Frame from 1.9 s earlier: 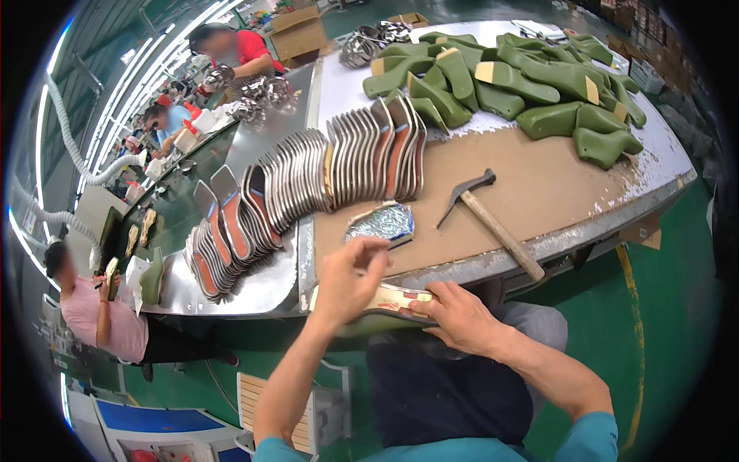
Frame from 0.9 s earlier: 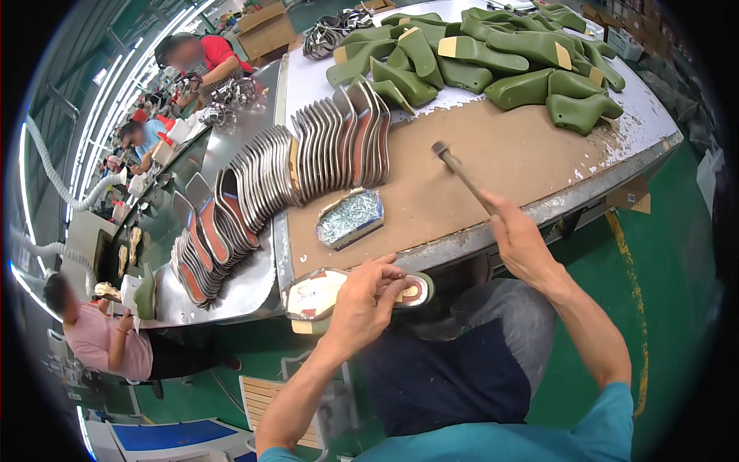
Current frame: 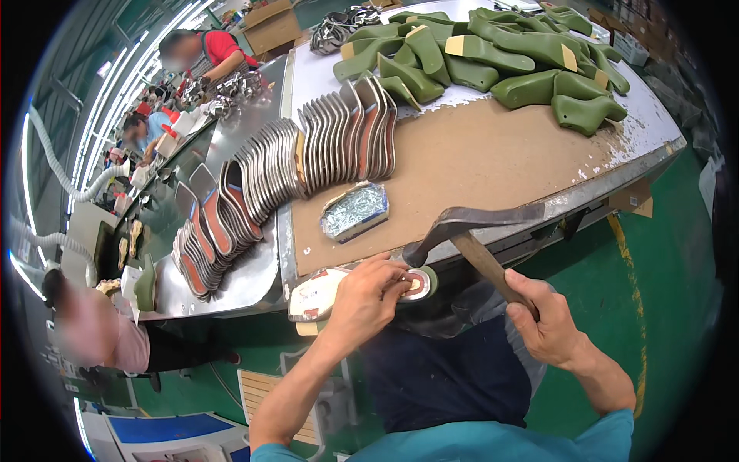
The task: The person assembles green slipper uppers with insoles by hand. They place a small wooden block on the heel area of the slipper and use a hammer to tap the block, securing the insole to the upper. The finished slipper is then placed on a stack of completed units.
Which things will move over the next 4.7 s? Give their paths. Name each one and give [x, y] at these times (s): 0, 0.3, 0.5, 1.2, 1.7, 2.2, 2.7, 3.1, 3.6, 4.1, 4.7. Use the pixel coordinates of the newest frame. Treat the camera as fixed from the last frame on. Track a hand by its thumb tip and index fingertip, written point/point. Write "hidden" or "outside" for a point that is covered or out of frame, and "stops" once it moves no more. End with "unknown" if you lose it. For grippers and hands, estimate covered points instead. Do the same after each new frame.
wooden-handled hammer: [479, 256] [487, 264] [474, 254] [506, 259] [487, 271] [512, 258] [511, 255] [493, 259] [453, 260] [529, 208] [534, 224]
green shoe last with insole: [360, 296] [360, 297] [358, 296] [368, 292] [365, 296] [371, 297] [373, 297] [369, 302] [367, 307] [379, 316] [379, 316]
left hand: [403, 285]/[403, 277] [406, 288]/[406, 278] [410, 289]/[407, 278] [405, 306]/[390, 268] [411, 298]/[391, 269] [414, 298]/[388, 276] [411, 299]/[382, 275] [418, 302]/[384, 279] [411, 312]/[390, 286] [390, 254]/[374, 237] [357, 212]/[351, 210]
right hand: [512, 310]/[508, 271] [511, 318]/[505, 282] [512, 306]/[503, 269] [532, 313]/[533, 275] [520, 321]/[516, 286] [536, 312]/[537, 274] [535, 310]/[535, 272] [525, 311]/[520, 273] [508, 300]/[489, 259] [553, 267]/[553, 225] [551, 269]/[551, 235]

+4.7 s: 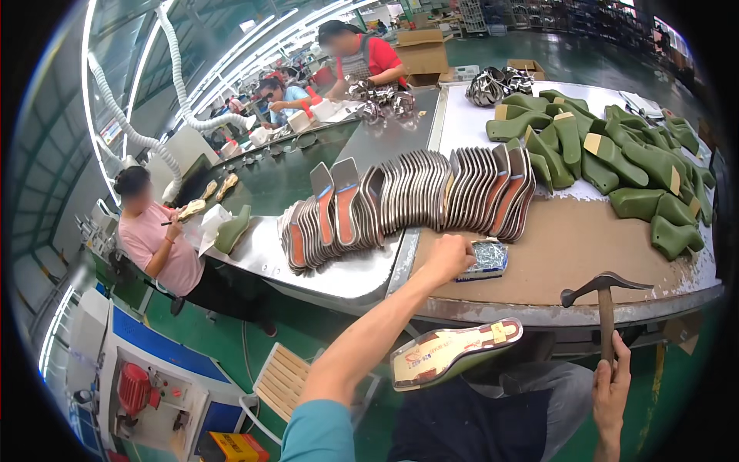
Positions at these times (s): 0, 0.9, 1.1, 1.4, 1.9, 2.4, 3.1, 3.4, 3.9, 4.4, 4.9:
wooden-handled hammer: [606, 320] [519, 291] [540, 305] [544, 312] [547, 313] [588, 334] [583, 336] [580, 338] [636, 320] [569, 343] [583, 345]
green shoe last with insole: [454, 352] [458, 347] [460, 337] [458, 329] [448, 327] [448, 328] [453, 327] [450, 326] stops
left hand: [473, 260]/[468, 256] [437, 354]/[438, 351] [436, 329]/[438, 326] [478, 322]/[484, 319] [497, 331]/[500, 327] [498, 334]/[499, 328] [485, 349]/[490, 316] [486, 351]/[492, 317] [478, 356]/[484, 318] stops
right hand: [604, 361]/[615, 333] [510, 325]/[512, 319] [515, 333]/[516, 330] [513, 339]/[518, 338] [526, 346]/[524, 346] [574, 385]/[592, 349] [578, 387]/[596, 352] [574, 390]/[593, 356] [593, 381]/[622, 346] [565, 390]/[583, 357] [559, 396]/[583, 367]

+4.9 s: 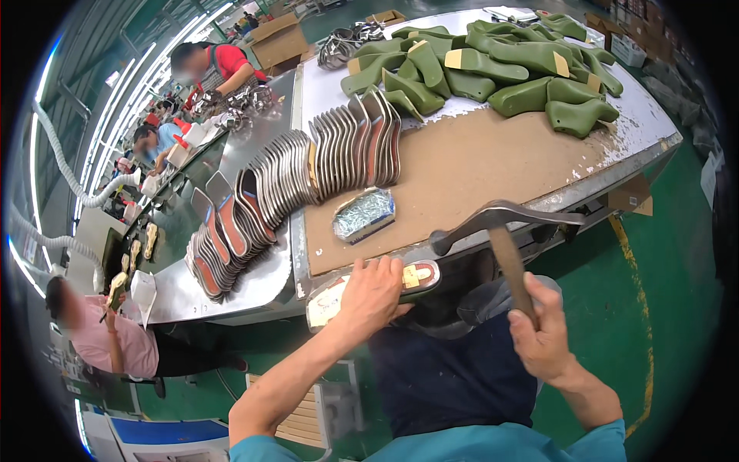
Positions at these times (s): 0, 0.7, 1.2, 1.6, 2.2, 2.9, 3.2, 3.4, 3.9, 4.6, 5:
wooden-handled hammer: [508, 256] [487, 267] [468, 257] [485, 197] [506, 208] [491, 179] [499, 183] [505, 180] [512, 174] [508, 181] [492, 182]
green shoe last with insole: [372, 292] [372, 293] [371, 293] [381, 284] [375, 286] [368, 285] [178, 269] [153, 291] [189, 292] [179, 287] [179, 287]
left hand: [406, 305]/[394, 272] [405, 304]/[392, 274] [415, 304]/[399, 260] [417, 299]/[413, 259] [407, 308]/[402, 268] [397, 277]/[365, 225] [154, 265]/[151, 268] [148, 295]/[151, 312] [196, 303]/[193, 308] [208, 249]/[198, 243] [317, 185]/[309, 175]
right hand: [508, 317]/[519, 278] [490, 320]/[495, 279] [491, 292]/[481, 262] [504, 233]/[493, 204] [520, 242]/[502, 225] [514, 212]/[506, 187] [522, 206]/[513, 182] [528, 202]/[519, 180] [538, 196]/[529, 177] [532, 203]/[522, 182] [515, 208]/[507, 188]

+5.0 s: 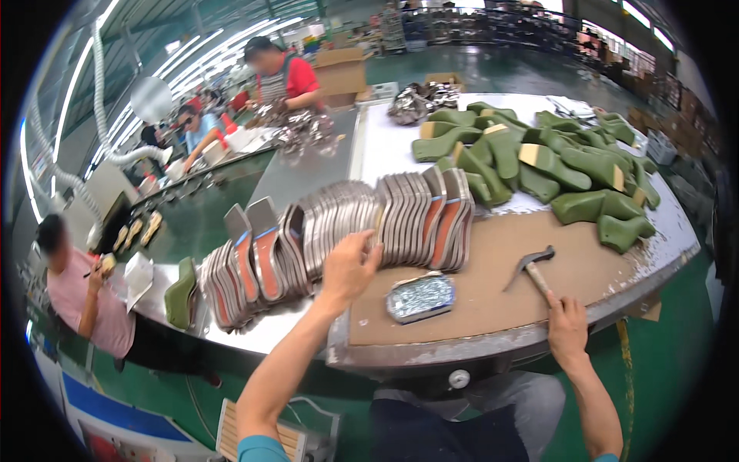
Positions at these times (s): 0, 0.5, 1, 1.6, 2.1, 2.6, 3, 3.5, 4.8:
green shoe last: [624, 232] [624, 232] [620, 237] [607, 261] [399, 385] [433, 383] [413, 390] [412, 373] [418, 385]
cream and orange insole: hidden [406, 214] [443, 159] [457, 306] [381, 377] [418, 351] [401, 381] [402, 381] [409, 378]
left hand: [379, 250]/[372, 236] [423, 224]/[419, 228] [429, 191]/[425, 193] [451, 304]/[474, 307] [379, 369]/[420, 350] [368, 360]/[366, 304] [351, 377]/[336, 353] [417, 297]/[411, 289] [448, 377]/[450, 371]
right hand: [554, 313]/[553, 294] [547, 312]/[554, 290] [616, 223]/[638, 242] [618, 254]/[613, 229] [427, 403]/[434, 354] [480, 392]/[491, 358] [461, 387]/[444, 375] [459, 388]/[436, 374] [563, 321]/[564, 295]

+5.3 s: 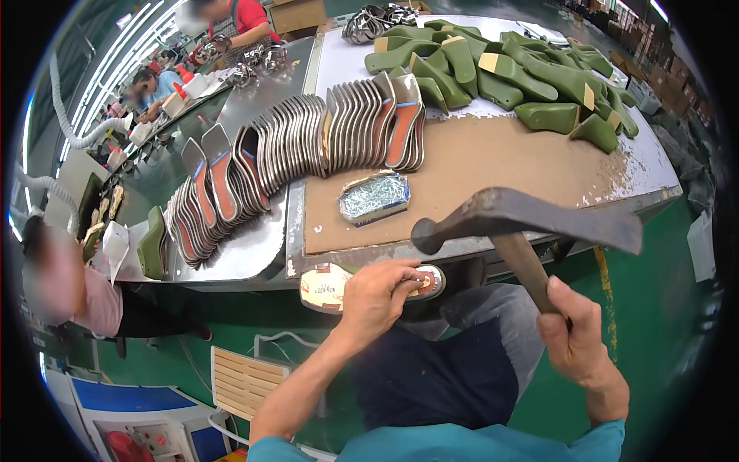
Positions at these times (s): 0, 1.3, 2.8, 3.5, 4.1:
wooden-handled hammer: [522, 256] [480, 267] [514, 270] [504, 197] [513, 186]
green shoe last: [373, 292] [376, 287] [377, 290] [369, 292] [153, 268]
cream and orange insole: [367, 286] [369, 283] [371, 284] [366, 287] [159, 285]
left hand: [415, 283]/[415, 277] [413, 300]/[407, 265] [413, 303]/[402, 266] [408, 303]/[405, 262] [130, 265]/[124, 272]
right hand: [538, 319]/[543, 284] [519, 312]/[512, 277] [508, 326]/[522, 288] [528, 241]/[516, 213] [533, 224]/[526, 206]

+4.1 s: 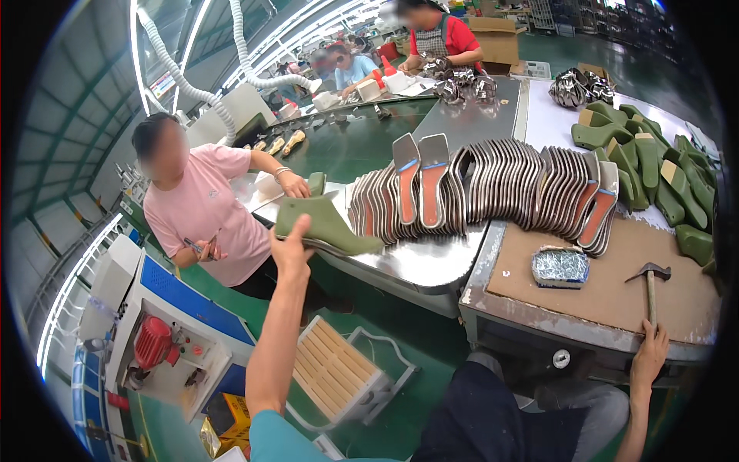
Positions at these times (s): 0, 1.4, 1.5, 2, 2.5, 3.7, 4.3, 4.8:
wooden-handled hammer: [651, 300] [660, 317] [654, 311] [654, 301] stops
green shoe last: [323, 228] [313, 195] stops
green shoe last: [695, 243] [695, 243] [695, 243] [695, 243] [701, 241] [587, 327] [567, 345] [540, 344]
cream and orange insole: hidden hidden hidden [377, 200] [426, 264] [560, 329] [550, 319] [533, 326]
left hand: [305, 215]/[290, 216] [352, 218]/[350, 218] [345, 216]/[341, 213] [378, 216]/[375, 202] [428, 283]/[430, 273] [546, 290]/[569, 289] [510, 301]/[506, 273] [548, 268]/[546, 254]
right hand: [649, 341]/[651, 323] [653, 346]/[654, 333] [650, 344]/[652, 332] [634, 246]/[650, 226] [666, 232]/[675, 222] [575, 368]/[584, 334] [568, 363]/[589, 329] [549, 363]/[562, 331]

